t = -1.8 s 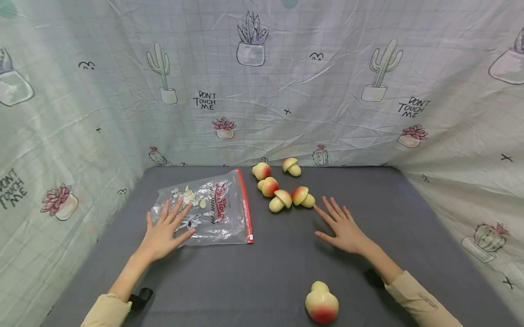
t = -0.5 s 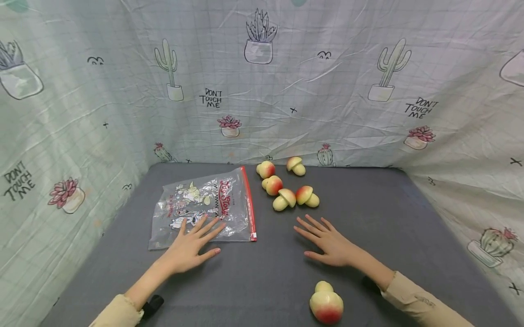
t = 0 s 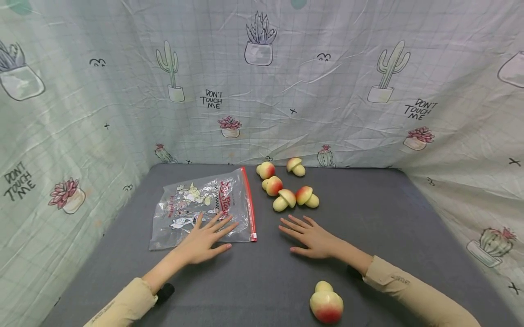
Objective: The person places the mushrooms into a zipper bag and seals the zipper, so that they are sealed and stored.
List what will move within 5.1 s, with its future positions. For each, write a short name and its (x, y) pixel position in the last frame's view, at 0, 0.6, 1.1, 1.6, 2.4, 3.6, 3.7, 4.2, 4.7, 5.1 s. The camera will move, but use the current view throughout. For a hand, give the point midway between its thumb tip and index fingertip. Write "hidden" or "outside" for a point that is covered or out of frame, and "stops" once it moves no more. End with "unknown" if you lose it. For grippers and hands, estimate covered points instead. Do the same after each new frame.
left hand: (232, 235) (238, 225) (241, 222) (240, 224) stops

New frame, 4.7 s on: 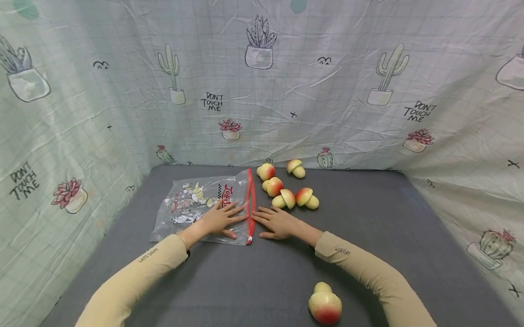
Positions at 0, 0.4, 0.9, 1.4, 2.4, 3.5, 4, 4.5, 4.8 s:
left hand: (240, 227) (238, 228) (239, 228) (238, 231) (236, 236) stops
right hand: (253, 227) (254, 227) (254, 227) (254, 227) (253, 228) (253, 226) (253, 226) (258, 227) (269, 231)

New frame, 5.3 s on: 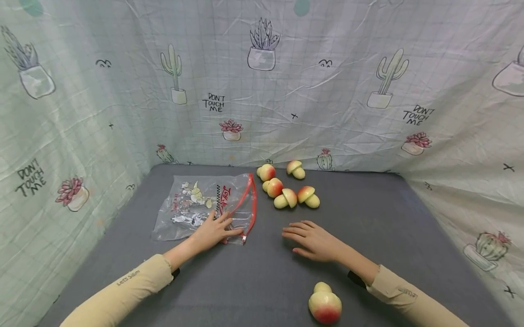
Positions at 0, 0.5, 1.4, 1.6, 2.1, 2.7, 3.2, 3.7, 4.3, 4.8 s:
yellow and red toy mushroom: (324, 303) (324, 303) (323, 305) (323, 306) (319, 296) (318, 288) (311, 272) (306, 261) (298, 246) (291, 239)
right hand: (286, 244) (300, 261) (307, 295) (307, 300) (306, 301) (308, 298) (300, 282) (296, 272) (291, 254) (286, 246)

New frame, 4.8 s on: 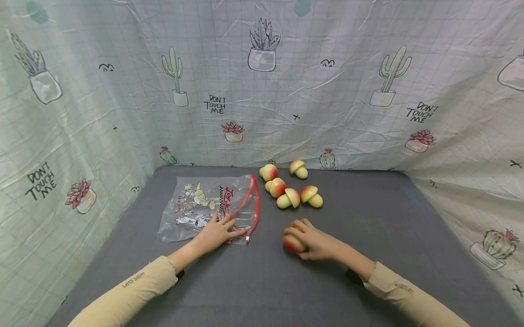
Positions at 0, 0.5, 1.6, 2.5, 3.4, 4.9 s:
yellow and red toy mushroom: (295, 239) (288, 235) (277, 225) (266, 213) (261, 203) (257, 202)
right hand: (289, 246) (281, 241) (270, 233) (264, 217) (259, 205) (256, 203)

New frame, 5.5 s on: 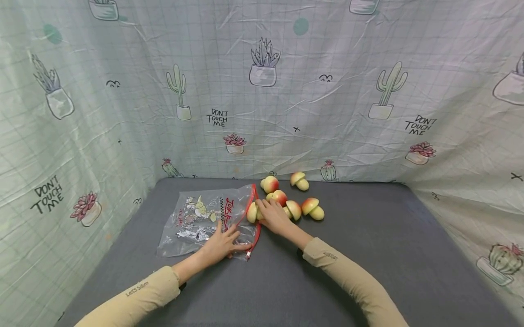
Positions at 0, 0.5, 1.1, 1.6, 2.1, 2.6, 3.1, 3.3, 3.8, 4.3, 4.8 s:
yellow and red toy mushroom: (255, 212) (254, 212) (254, 212) (252, 212) (249, 211) (249, 211) (250, 211) (250, 210) (250, 210) (247, 208) (245, 207)
right hand: (255, 213) (256, 212) (257, 222) (256, 223) (253, 222) (254, 222) (257, 225) (257, 226) (254, 225) (252, 225) (249, 225)

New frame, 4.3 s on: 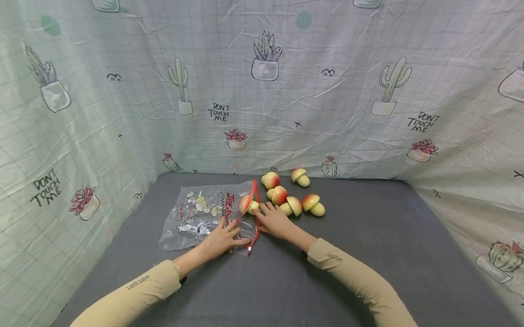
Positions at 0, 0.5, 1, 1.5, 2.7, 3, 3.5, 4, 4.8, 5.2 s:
yellow and red toy mushroom: (248, 204) (246, 203) (243, 202) (243, 203) (242, 202) stops

